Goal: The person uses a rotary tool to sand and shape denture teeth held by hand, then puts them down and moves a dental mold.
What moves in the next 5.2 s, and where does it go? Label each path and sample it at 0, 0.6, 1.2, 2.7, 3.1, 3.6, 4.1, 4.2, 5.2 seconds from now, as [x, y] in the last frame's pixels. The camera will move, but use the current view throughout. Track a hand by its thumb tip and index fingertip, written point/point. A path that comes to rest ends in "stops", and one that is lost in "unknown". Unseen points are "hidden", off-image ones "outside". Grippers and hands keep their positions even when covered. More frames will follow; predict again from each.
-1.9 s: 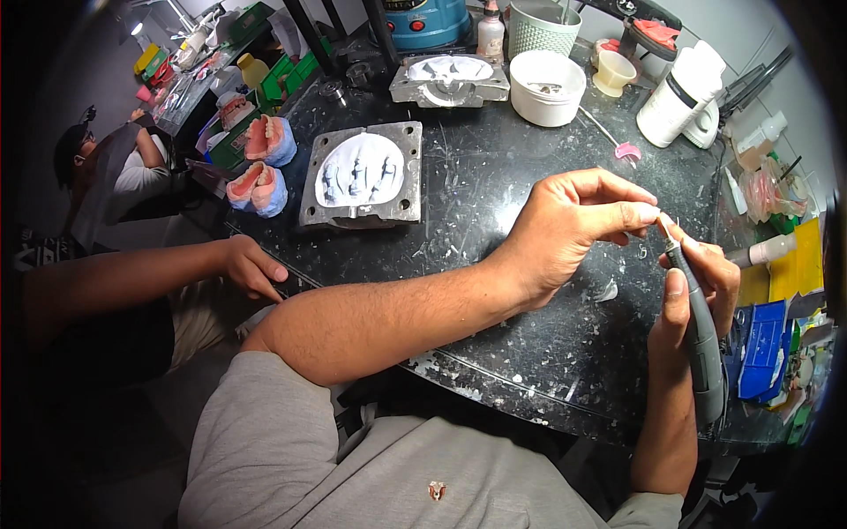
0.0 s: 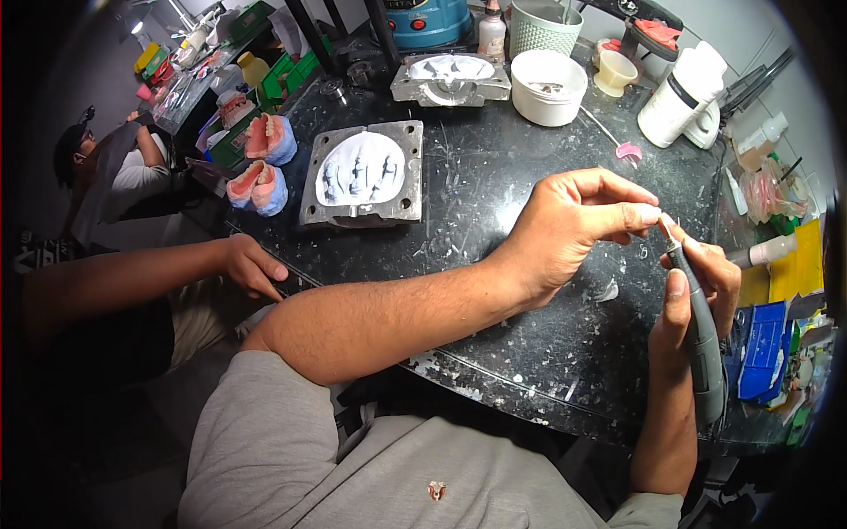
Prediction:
small denture tooth: [659, 212] [659, 212] [659, 212] [662, 215] [662, 220] [646, 211] [636, 214] stops
left hand: [646, 210]/[651, 202] [647, 211]/[650, 202] [647, 212]/[650, 202] [649, 215]/[652, 202] [651, 217]/[655, 208] [623, 205]/[630, 191] [617, 208]/[624, 196] [618, 208]/[625, 196] [618, 197]/[626, 185]
right hand: [675, 272]/[694, 243] [675, 273]/[694, 244] [677, 273]/[694, 242] [677, 275]/[700, 244] [677, 273]/[698, 244] [657, 270]/[687, 239] stops

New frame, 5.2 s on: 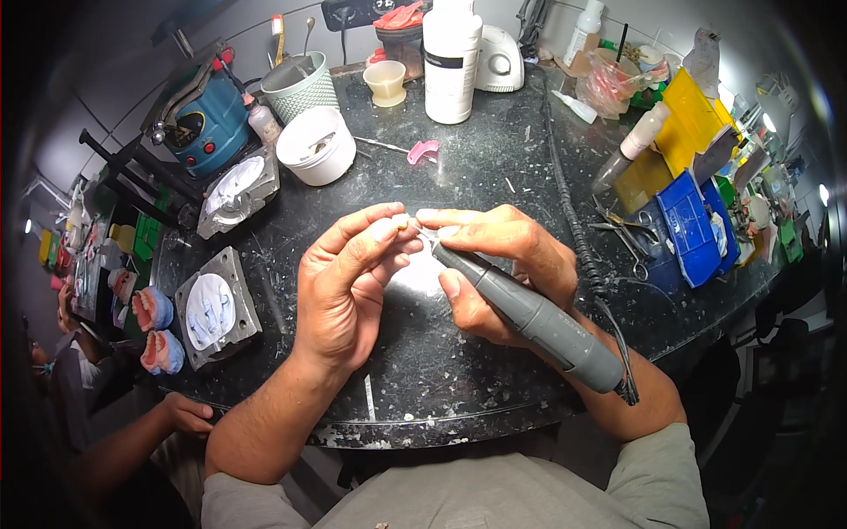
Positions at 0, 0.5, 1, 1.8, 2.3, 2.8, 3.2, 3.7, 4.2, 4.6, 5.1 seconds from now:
gray rotary tool: [529, 315] [536, 318] [548, 301] [554, 285] [549, 299] [549, 294] [549, 304] [556, 301] [572, 261] [528, 165] [522, 176]
small denture tooth: [410, 224] [409, 223] [411, 226] [410, 223] [406, 228] [411, 230] [400, 231] [402, 227] [343, 174] [349, 256] [347, 258]
left hand: [376, 228]/[393, 203] [400, 240]/[401, 204] [401, 243]/[406, 208] [392, 236]/[407, 204] [388, 243]/[405, 209] [390, 247]/[403, 212] [376, 245]/[400, 215] [394, 249]/[394, 211] [346, 192]/[344, 168] [341, 259]/[337, 242] [452, 497]/[464, 489]
right hand: [454, 265]/[456, 229] [452, 277]/[459, 235] [460, 270]/[464, 229] [461, 261]/[457, 224] [457, 270]/[454, 231] [456, 266]/[454, 229] [460, 273]/[459, 235] [471, 269]/[471, 226] [483, 216]/[484, 192] [512, 178]/[533, 195] [512, 189]/[546, 203]

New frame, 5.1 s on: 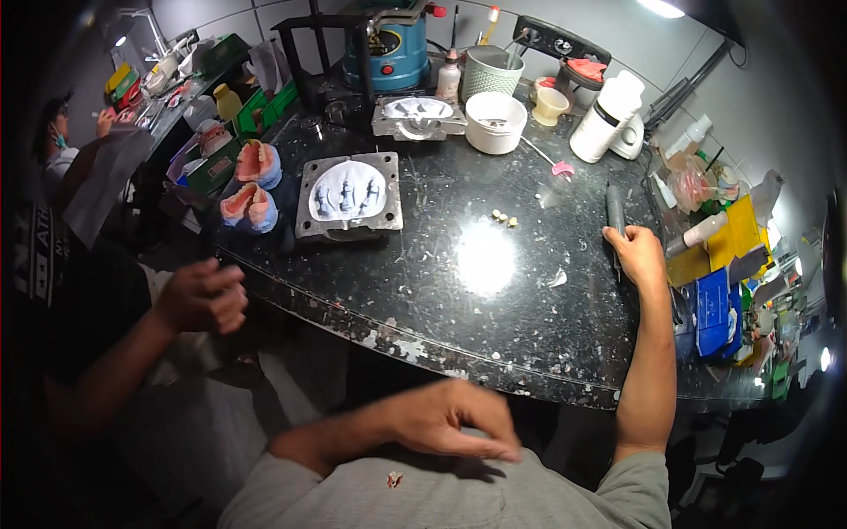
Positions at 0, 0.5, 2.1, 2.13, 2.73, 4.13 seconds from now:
metal mold half with white plaster and pins: [418, 116] [418, 116] [459, 292] [462, 295] [462, 279] [469, 280]
left hand: [507, 441]/[515, 439] [428, 376]/[428, 354] [282, 265]/[299, 249] [297, 270]/[312, 254] [380, 355]/[373, 344] [371, 459]/[414, 465]
right hand: [607, 228]/[623, 249] [482, 156]/[464, 86] [493, 344]/[432, 230] [496, 353]/[439, 242] [486, 333]/[441, 230] [594, 413]/[583, 409]

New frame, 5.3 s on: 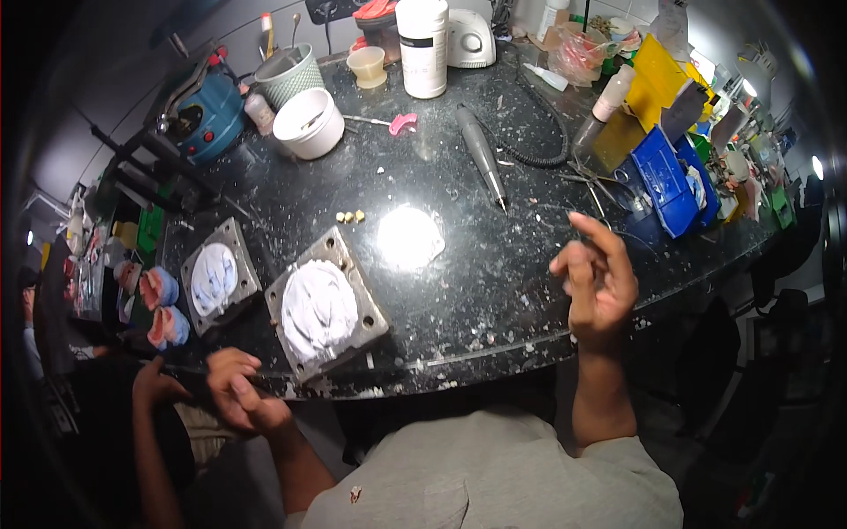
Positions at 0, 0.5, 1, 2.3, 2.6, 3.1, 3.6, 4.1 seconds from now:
right hand: [569, 251]/[565, 235] [512, 199]/[506, 190] [519, 211]/[514, 207] [529, 219]/[525, 213] [524, 222]/[523, 219] [528, 216]/[522, 212] stops

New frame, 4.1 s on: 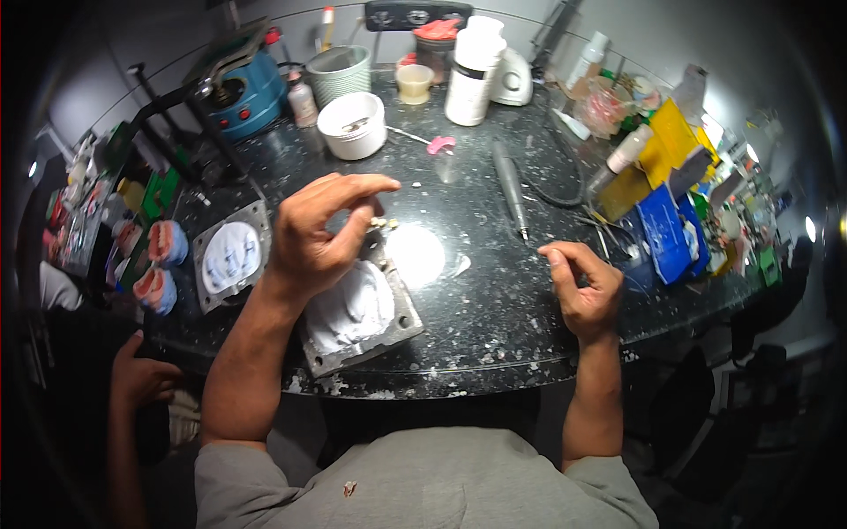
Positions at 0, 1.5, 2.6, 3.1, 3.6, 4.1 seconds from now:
small white glue tube: [574, 126] [574, 126] [574, 126] [577, 117] [623, 143] [582, 285]
left hand: [355, 205]/[385, 184] [368, 211]/[394, 189] [311, 139]/[332, 126] [324, 157]/[320, 139] [334, 174]/[329, 179] [377, 213]/[368, 148]
right hand: [551, 249]/[546, 245] [554, 248]/[547, 246] [577, 122]/[583, 103] [586, 120]/[582, 103] [633, 152]/[638, 131] [593, 291]/[605, 259]

